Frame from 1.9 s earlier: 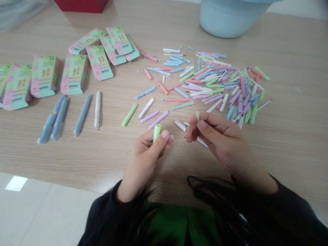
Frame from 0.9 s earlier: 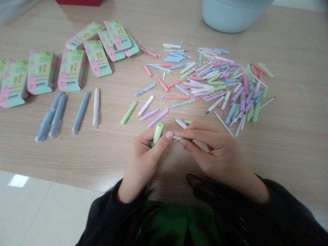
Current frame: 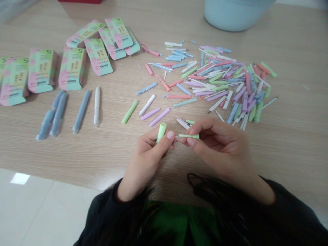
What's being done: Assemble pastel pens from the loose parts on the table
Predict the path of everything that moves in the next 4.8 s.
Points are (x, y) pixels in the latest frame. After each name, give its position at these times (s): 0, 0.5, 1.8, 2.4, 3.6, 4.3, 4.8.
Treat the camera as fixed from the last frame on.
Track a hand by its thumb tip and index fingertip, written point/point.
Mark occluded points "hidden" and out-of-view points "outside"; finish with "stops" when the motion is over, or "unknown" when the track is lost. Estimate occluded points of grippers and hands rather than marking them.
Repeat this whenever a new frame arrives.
green pen barrel with clip: (161, 133) (160, 133) (163, 136) (183, 142) hidden (179, 135) (172, 137)
thin green pen plunger: (189, 136) (184, 140) (183, 140) (197, 129) hidden hidden hidden
small clear pen cap: (176, 137) hidden hidden hidden hidden hidden (184, 140)
left hand: (175, 132)/(172, 148) (175, 131)/(170, 148) (178, 134)/(175, 150) (186, 143)/(191, 153) unknown
right hand: (187, 141)/(192, 142) (185, 144)/(184, 144) (181, 143)/(176, 145) (199, 132)/(193, 138) (212, 139)/(195, 139) (193, 131)/(178, 127) (185, 142)/(180, 142)

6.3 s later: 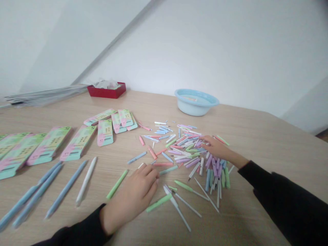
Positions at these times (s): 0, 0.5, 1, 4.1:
tapered purple pen barrel: hidden (182, 127) (182, 128) (136, 171)
right hand: (199, 143)/(197, 140) (179, 129)/(179, 126) (179, 130)/(179, 127) (183, 121)/(179, 121)

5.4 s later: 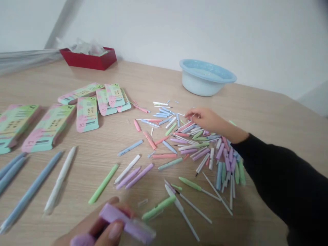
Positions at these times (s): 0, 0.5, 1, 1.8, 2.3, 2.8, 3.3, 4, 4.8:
purple pen barrel with clip: hidden hidden (104, 244) outside (208, 201) (202, 202) stops
right hand: (190, 120)/(183, 121) (189, 120)/(187, 123) (186, 119)/(185, 121) outside (211, 212)/(216, 226) (229, 219)/(209, 201) outside (221, 210)/(215, 213) (208, 207)/(208, 207)

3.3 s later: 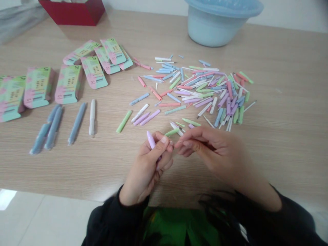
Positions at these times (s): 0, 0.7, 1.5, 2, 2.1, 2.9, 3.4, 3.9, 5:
tapered purple pen barrel: (152, 141) (155, 147) (163, 151) (170, 151) (170, 150) (116, 144) (132, 145) (147, 151) (146, 156)
left hand: (168, 137)/(168, 151) (173, 144)/(178, 143) (173, 149)/(179, 154) (174, 149)/(175, 157) (172, 150)/(174, 157) (135, 135)/(140, 139) (144, 141)/(146, 136) (149, 150)/(156, 147) (142, 155)/(152, 145)
right hand: (184, 142)/(180, 146) (210, 126)/(204, 126) (202, 135)/(203, 137) (203, 131)/(200, 127) (204, 129)/(197, 128) (155, 131)/(157, 133) (162, 123)/(161, 123) (190, 116)/(186, 116) (174, 104)/(174, 106)

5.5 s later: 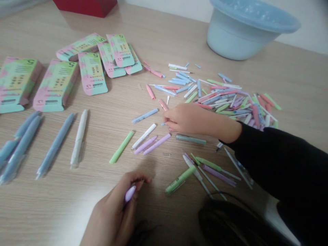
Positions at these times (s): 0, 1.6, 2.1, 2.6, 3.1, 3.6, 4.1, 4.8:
tapered purple pen barrel: (130, 195) hidden hidden (139, 187) (150, 215) (118, 181) (115, 150) (108, 186)
small blue pen plunger: (163, 124) (163, 124) (163, 124) (162, 146) (159, 194) (145, 169) (138, 149) (133, 167)
right hand: (169, 122)/(169, 124) (216, 130)/(212, 130) (223, 114)/(213, 114) (173, 130)/(181, 126) (173, 202)/(175, 202) (180, 133)/(176, 136) (175, 128)/(177, 125) (140, 204)/(137, 193)

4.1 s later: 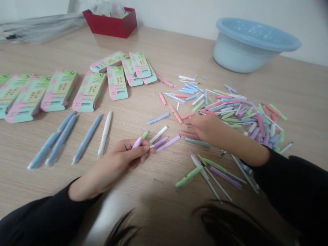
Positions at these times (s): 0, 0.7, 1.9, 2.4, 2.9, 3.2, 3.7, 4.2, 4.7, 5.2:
tapered purple pen barrel: (137, 143) (131, 172) (178, 204) (178, 204) (177, 204) (177, 205) (179, 206) (180, 209) (180, 219) hidden
small blue pen plunger: (152, 146) (147, 163) (201, 201) (200, 201) (200, 204) (200, 204) (199, 204) (201, 208) (200, 217) (200, 201)
small clear pen cap: (158, 182) hidden (228, 210) (217, 213) (214, 211) (213, 213) (210, 212) (210, 216) (208, 222) hidden
left hand: (153, 145)/(152, 158) (146, 171)/(144, 171) (198, 204)/(201, 222) (195, 205)/(197, 225) (195, 205)/(196, 228) (195, 206)/(196, 228) (194, 205)/(194, 223) (194, 208)/(195, 223) (202, 224)/(202, 223) (182, 184)/(176, 190)
right hand: (184, 131)/(185, 128) (151, 195)/(149, 186) (222, 196)/(226, 202) (215, 207)/(219, 212) (215, 208)/(216, 216) (215, 211)/(214, 218) (216, 212)/(215, 220) (215, 214)/(213, 223) (206, 214)/(198, 219) (206, 209)/(192, 202)

